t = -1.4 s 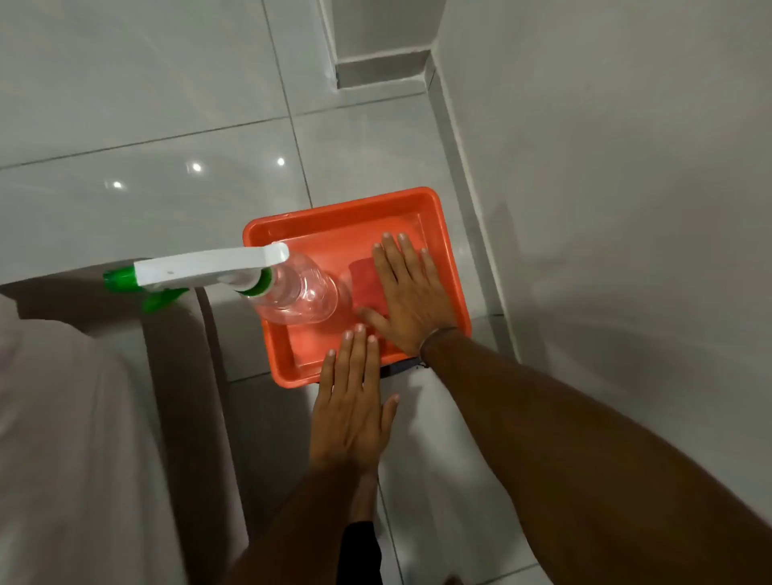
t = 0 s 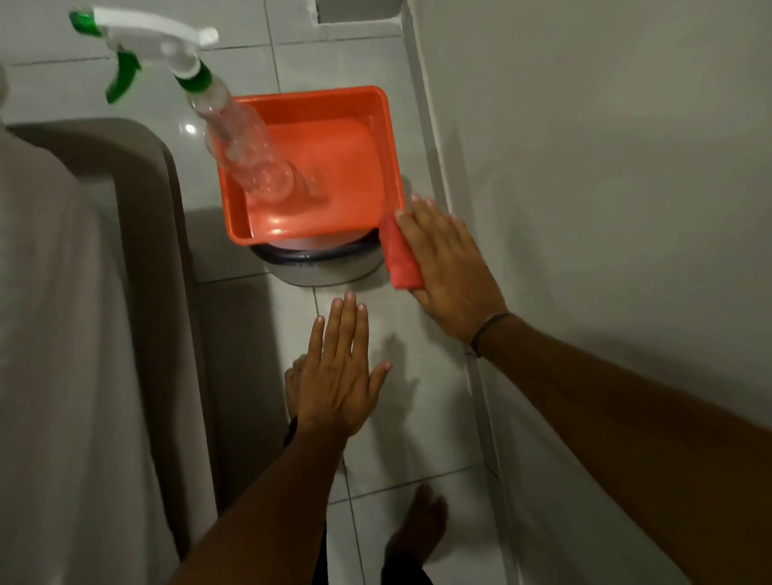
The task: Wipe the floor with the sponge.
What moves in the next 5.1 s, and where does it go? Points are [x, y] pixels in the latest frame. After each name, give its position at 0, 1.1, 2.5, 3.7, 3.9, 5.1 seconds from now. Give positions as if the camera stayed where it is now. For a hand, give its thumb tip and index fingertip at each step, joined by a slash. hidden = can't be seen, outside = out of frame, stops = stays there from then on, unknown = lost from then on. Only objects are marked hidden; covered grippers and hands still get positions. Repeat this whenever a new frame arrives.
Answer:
red sponge: [408, 250] [426, 359] [464, 449] [444, 350] [458, 424] [443, 346]
left hand: [384, 359]/[355, 306] [389, 394]/[372, 364] [386, 392]/[370, 364] [387, 391]/[370, 364] [388, 400]/[372, 373] [390, 396]/[374, 370]
right hand: [397, 277]/[407, 210] [402, 379]/[419, 345] [451, 458]/[466, 437] [431, 367]/[443, 344] [442, 433]/[457, 409] [425, 358]/[441, 334]

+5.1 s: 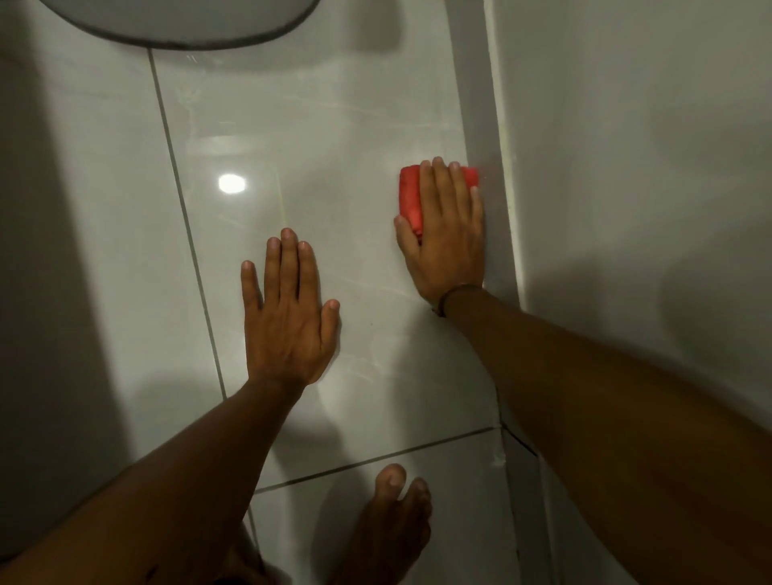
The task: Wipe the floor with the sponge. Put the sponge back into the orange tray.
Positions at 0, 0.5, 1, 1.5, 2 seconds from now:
red sponge: [435, 200] [446, 284] [439, 178] hidden outside
left hand: [327, 298]/[293, 244] [326, 300]/[293, 244] [268, 217]/[197, 103] unknown
right hand: [400, 225]/[433, 177] [405, 299]/[437, 252] [423, 180]/[448, 112] unknown

